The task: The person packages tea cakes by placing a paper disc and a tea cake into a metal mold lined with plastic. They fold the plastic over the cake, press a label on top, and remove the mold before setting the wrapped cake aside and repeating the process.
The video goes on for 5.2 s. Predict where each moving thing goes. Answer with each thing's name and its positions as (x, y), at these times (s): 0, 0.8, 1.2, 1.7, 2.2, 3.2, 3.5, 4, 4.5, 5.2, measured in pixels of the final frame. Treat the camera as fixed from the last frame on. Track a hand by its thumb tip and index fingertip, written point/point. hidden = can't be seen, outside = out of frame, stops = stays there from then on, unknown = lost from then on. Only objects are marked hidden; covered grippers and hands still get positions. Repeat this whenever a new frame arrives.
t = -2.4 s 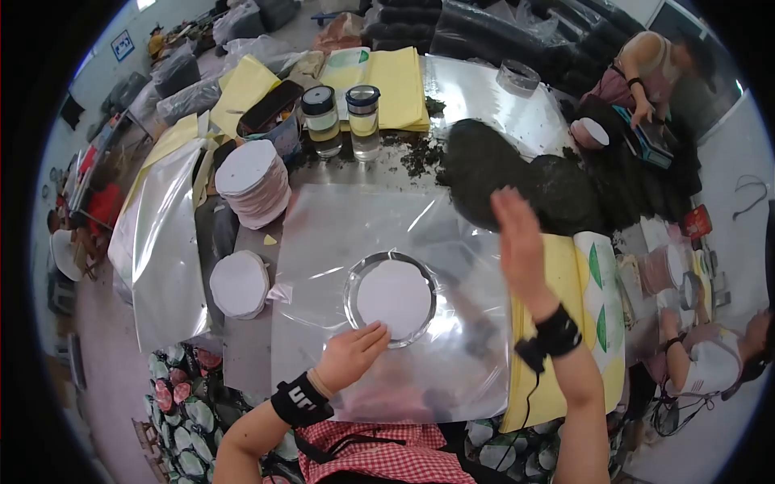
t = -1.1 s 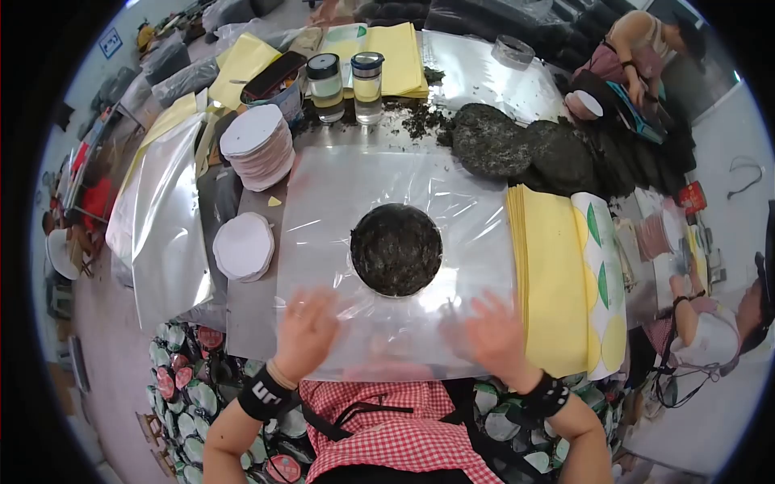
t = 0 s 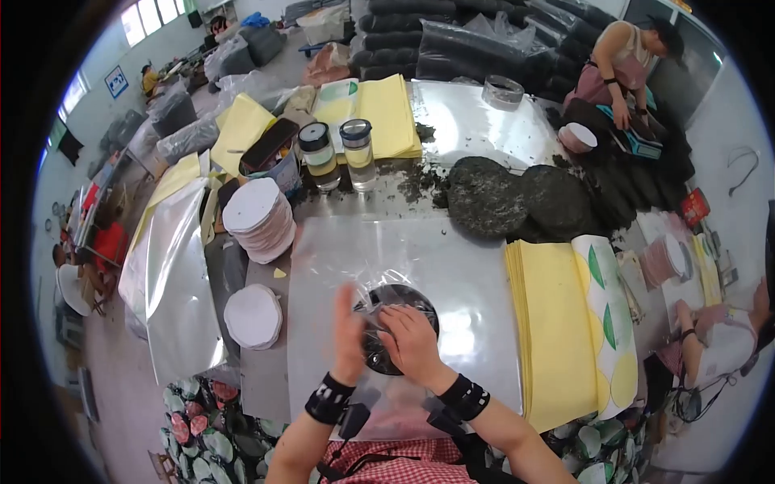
round metal ring mold: (396, 329) (396, 329) (396, 329) (396, 329) (396, 329) (394, 341) (423, 359) (377, 394) (384, 390) (390, 325)
dark round tea cake: (396, 329) (391, 345) (394, 342) (396, 341) (397, 342) (395, 342) (392, 340) hidden hidden hidden
clear plastic sheet: (394, 321) (393, 336) (393, 335) (403, 339) (400, 342) (393, 341) (390, 341) hidden hidden hidden
round green label: hidden hidden hidden (617, 330) (657, 376) (393, 340) (390, 339) hidden hidden hidden
left hand: (365, 328)/(351, 304) (398, 354)/(403, 336) (411, 369)/(401, 325) (413, 368)/(406, 328) (410, 368)/(405, 327) (355, 351)/(349, 327) (391, 373)/(390, 339) (342, 405)/(334, 386) (317, 428)/(315, 420) (285, 360)/(275, 337)
right hand: (384, 333)/(387, 315) (413, 346)/(412, 331) (413, 361)/(405, 346) (584, 334)/(597, 325) (655, 372)/(654, 366) (368, 365)/(362, 328) (376, 365)/(365, 330) (364, 401)/(357, 381) (414, 427)/(421, 410) (427, 431)/(423, 413)

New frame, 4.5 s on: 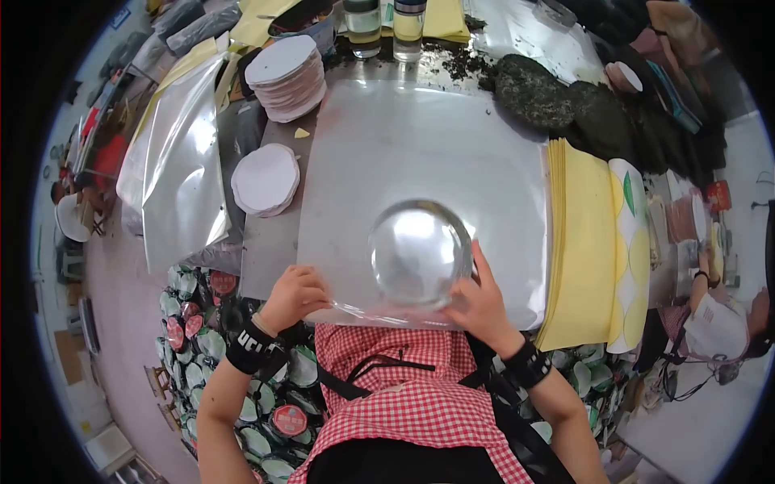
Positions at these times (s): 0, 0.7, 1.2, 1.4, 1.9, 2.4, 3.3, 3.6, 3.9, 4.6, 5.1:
round metal ring mold: (420, 254) (435, 184) stops
dark round tea cake: (533, 94) (533, 94) (530, 93) (528, 105) (438, 176) (432, 191) (436, 182) (428, 182) (434, 180) (436, 178) (433, 191)
white paper disc: (265, 179) (265, 179) (266, 177) (330, 134) hidden hidden hidden hidden hidden hidden hidden
clear plastic sheet: (421, 212) (421, 194) (433, 180) (433, 180) (433, 180) (433, 180) (434, 187) (437, 163) (442, 155) (438, 166) (434, 187)
left hand: (325, 309)/(324, 298) (299, 219)/(292, 190) (281, 208)/(274, 190) (319, 184)/(325, 167) (404, 242)/(422, 223) (409, 219)/(421, 158) (402, 270)/(368, 219) (444, 219)/(431, 187) (409, 190)/(391, 156) (430, 203)/(417, 181) (440, 217)/(437, 174)
right hand: (438, 312)/(450, 292) (447, 321)/(448, 298) (535, 132)/(532, 107) (553, 119)/(549, 99) (445, 252)/(445, 196) (438, 181)/(441, 169) (463, 291)/(476, 256) (472, 221)/(506, 179) (410, 181)/(428, 150) (470, 169)/(445, 182) (445, 209)/(443, 180)

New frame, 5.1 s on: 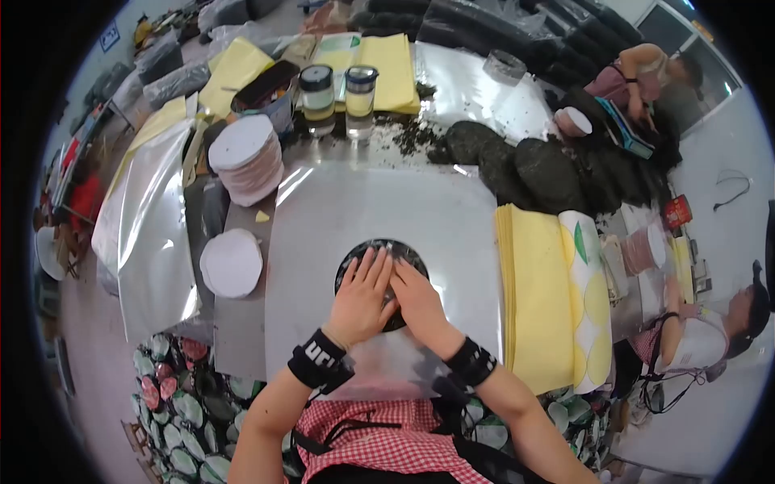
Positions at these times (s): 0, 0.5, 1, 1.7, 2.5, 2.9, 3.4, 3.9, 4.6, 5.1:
round metal ring mold: (381, 283) (381, 283) (381, 283) (381, 283) (366, 336) (357, 321) (344, 328) (384, 274) stops
dark round tea cake: (381, 283) (388, 281) (383, 286) (377, 288) outside hidden hidden hidden hidden hidden
dark round tea cake: (546, 173) (546, 173) (546, 173) (546, 173) (546, 173) (546, 173) (546, 173) (546, 173) (541, 164) (378, 267)
white paper disc: (231, 263) (231, 263) (231, 263) (231, 263) (231, 263) (231, 263) (231, 263) (231, 260) (356, 239) hidden
clear plastic sheet: (381, 281) (391, 279) (383, 283) (377, 288) outside hidden hidden hidden hidden hidden
clear plastic sheet: hidden hidden hidden hidden (361, 278) (373, 287) (372, 283) (382, 276) stops
round green label: (584, 243) (591, 236) (438, 274) (376, 285) outside hidden hidden hidden hidden hidden
left hand: (392, 301)/(387, 260) (400, 305)/(389, 263) (401, 305)/(397, 269) (332, 296)/(327, 266) (333, 353)/(322, 326) (293, 387)/(289, 380) (284, 376)/(288, 366) (250, 293)/(235, 266) (338, 291)/(345, 277) (362, 301)/(362, 269)
right hand: (396, 293)/(392, 267) (562, 249)/(568, 246) (434, 314)/(442, 284) (356, 317)/(347, 272) (342, 334)/(337, 317) (382, 361)/(388, 327) (375, 374)/(383, 358) (475, 390)/(471, 381) (558, 193)/(554, 195) (394, 320)/(391, 271)

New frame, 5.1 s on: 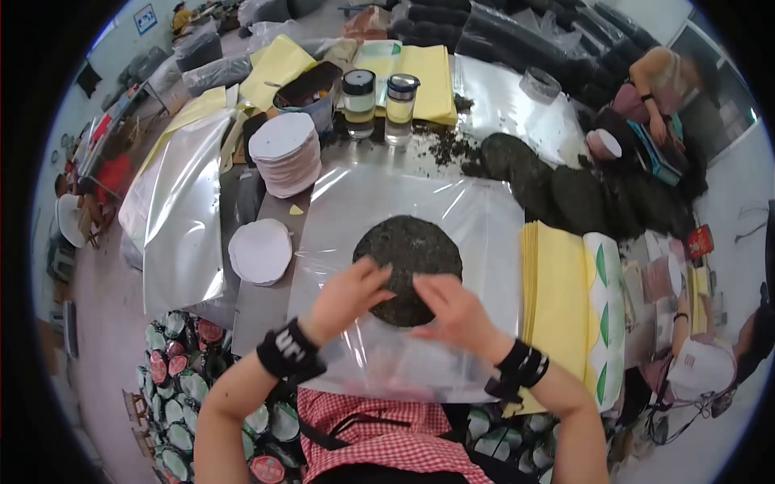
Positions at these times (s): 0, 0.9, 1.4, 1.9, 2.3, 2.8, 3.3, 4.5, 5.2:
dark round tea cake: (407, 269) (408, 275) (408, 275) (408, 272) (411, 277) (411, 286) (412, 287) (421, 288) (410, 287)
clear plastic sheet: (406, 278) (406, 278) (407, 279) (400, 251) (415, 257) (414, 284) (409, 285) (406, 283) (414, 287)
round green label: hidden hidden hidden hidden hidden hidden hidden (628, 406) (522, 244)
left hand: (387, 300)/(391, 269) (364, 334)/(364, 307) (378, 368)/(370, 336) (410, 292)/(402, 277) (420, 283)/(415, 252) (406, 294)/(411, 282) (422, 305)/(422, 267) (426, 311)/(426, 267) (428, 311)/(428, 272)
right hand: (416, 321)/(419, 274) (415, 376)/(426, 340) (427, 400)/(426, 374) (427, 263)/(452, 235) (441, 265)/(448, 261) (421, 290)/(422, 284) (429, 303)/(428, 299) (620, 423)/(624, 420) (490, 310)/(490, 283)

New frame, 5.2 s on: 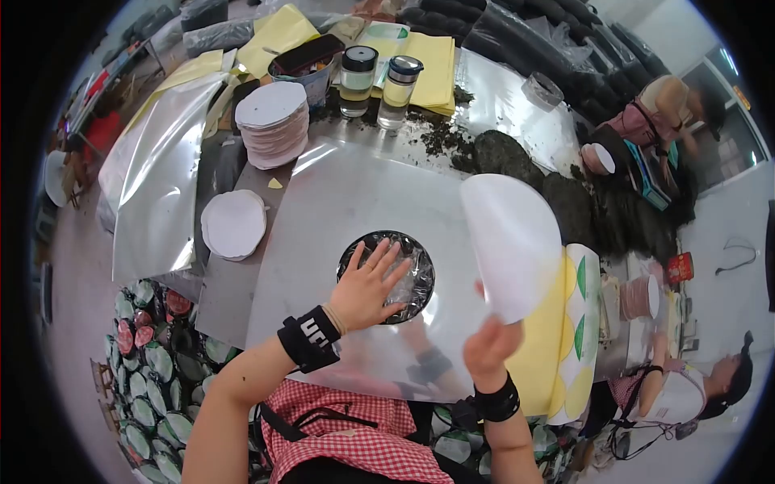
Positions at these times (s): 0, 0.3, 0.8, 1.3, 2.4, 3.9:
round metal ring mold: (386, 277) (386, 277) (386, 277) (417, 313) (292, 394) (392, 269)
white paper disc: (232, 224) (232, 224) (232, 224) (232, 224) (232, 224) (387, 257)
clear plastic sheet: hidden hidden hidden hidden (374, 281) (386, 270)
round green label: (511, 246) (391, 273) (380, 273) (372, 270) hidden hidden
left hand: (402, 304)/(406, 263) (400, 305)/(411, 271) (347, 272)/(347, 242) (376, 312)/(386, 277) (271, 330)/(275, 322) (364, 297)/(378, 286)
right hand: (470, 311)/(472, 283) (395, 325)/(407, 286) (358, 295)/(368, 248) (356, 299)/(358, 256) (338, 407)/(336, 384) (517, 264)/(515, 253)

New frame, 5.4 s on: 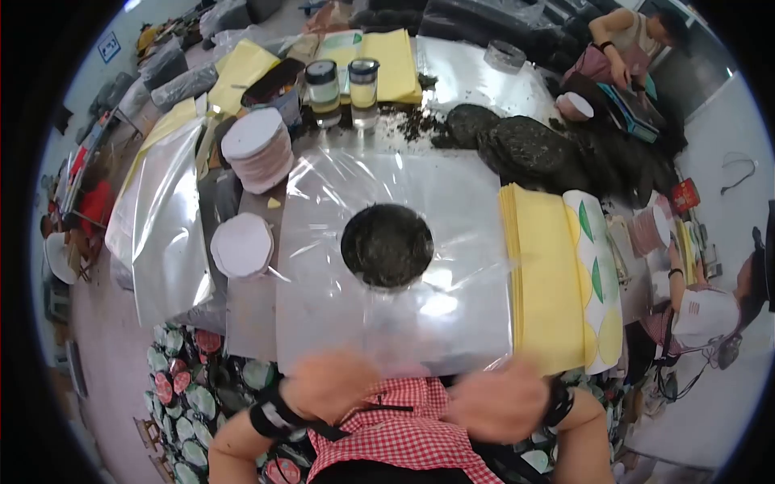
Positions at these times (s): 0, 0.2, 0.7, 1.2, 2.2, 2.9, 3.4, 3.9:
dark round tea cake: (386, 244) (386, 244) (385, 246) (392, 251) (391, 259) (397, 261) (403, 263) (390, 261)
clear plastic sheet: (391, 257) (390, 252) (376, 223) (392, 235) (389, 262) stops
round green label: hidden hidden hidden hidden hidden (604, 277) (606, 271) (562, 248)
left hand: (363, 391)/(365, 375) (362, 331)/(337, 292) (390, 271)/(382, 254) (402, 270)/(394, 237) (400, 281)/(396, 240) unknown
right hand: (467, 416)/(459, 410) (432, 335)/(442, 303) (399, 230)/(418, 198) (455, 208)/(452, 200) (405, 272)/(404, 268) (592, 280)/(598, 283) (601, 280)/(605, 281) (541, 292)/(547, 278)

